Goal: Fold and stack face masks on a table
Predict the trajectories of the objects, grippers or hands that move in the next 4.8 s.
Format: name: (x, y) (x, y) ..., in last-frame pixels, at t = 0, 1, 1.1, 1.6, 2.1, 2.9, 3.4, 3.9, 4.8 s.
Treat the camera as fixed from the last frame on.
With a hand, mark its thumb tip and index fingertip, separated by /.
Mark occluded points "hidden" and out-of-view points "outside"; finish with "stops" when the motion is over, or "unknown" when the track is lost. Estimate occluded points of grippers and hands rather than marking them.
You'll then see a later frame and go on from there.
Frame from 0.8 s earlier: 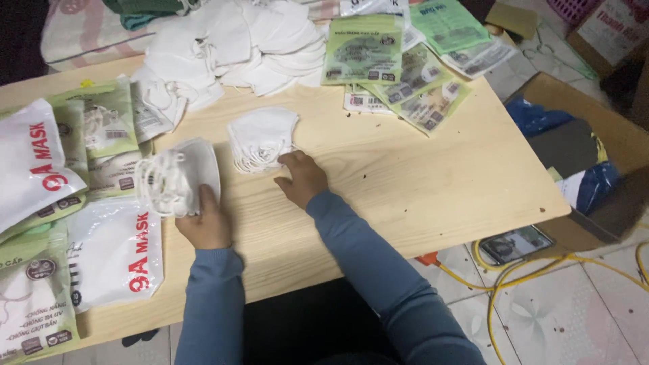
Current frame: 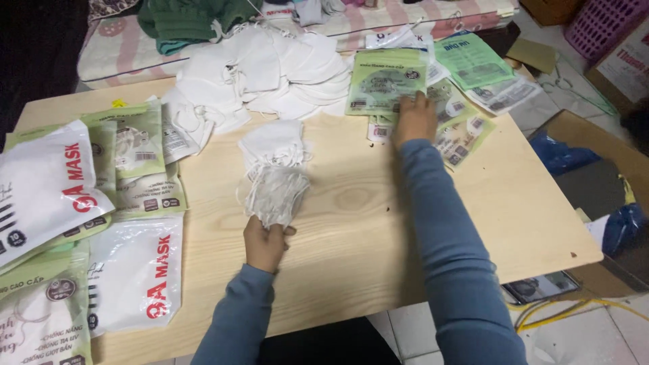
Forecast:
stack of folded white face masks: (276, 195) (212, 223) (227, 239) (381, 297) (469, 217) (457, 212) (456, 221) (356, 270) (338, 270)
light green plastic mask pouch: (387, 81) (353, 220) (353, 220) (353, 220) (347, 221) (291, 226) (287, 242) (292, 253) (273, 263)
left hand: (278, 224)/(279, 220) (245, 240)/(235, 232) (241, 256)/(241, 260) (349, 311)/(344, 289) (373, 298)/(356, 258) (363, 245)/(352, 207) (327, 277)/(323, 251) (342, 266)/(335, 252) (320, 263)/(319, 249)
right hand: (405, 118)/(403, 101) (304, 287)/(306, 275) (319, 287)/(315, 269) (382, 311)/(378, 289) (463, 227)/(467, 217) (452, 225)/(464, 212) (452, 230)/(463, 216) (365, 271)/(362, 245) (344, 280)/(339, 266)

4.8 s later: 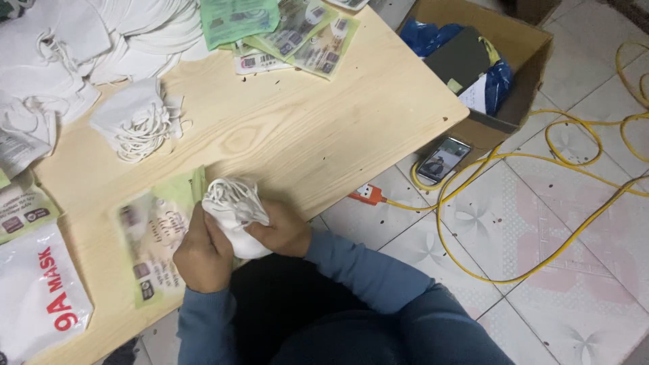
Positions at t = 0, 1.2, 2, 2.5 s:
stack of folded white face masks: (237, 215) (235, 241) outside outside
light green plastic mask pouch: (167, 233) (260, 235) outside outside
left hand: (207, 214)/(203, 202) (218, 257)/(172, 240) (17, 364)/outside (140, 283)/(111, 269)
right hand: (245, 222)/(241, 211) (238, 231)/(237, 210) (233, 208)/(230, 204) (135, 182)/(119, 131)

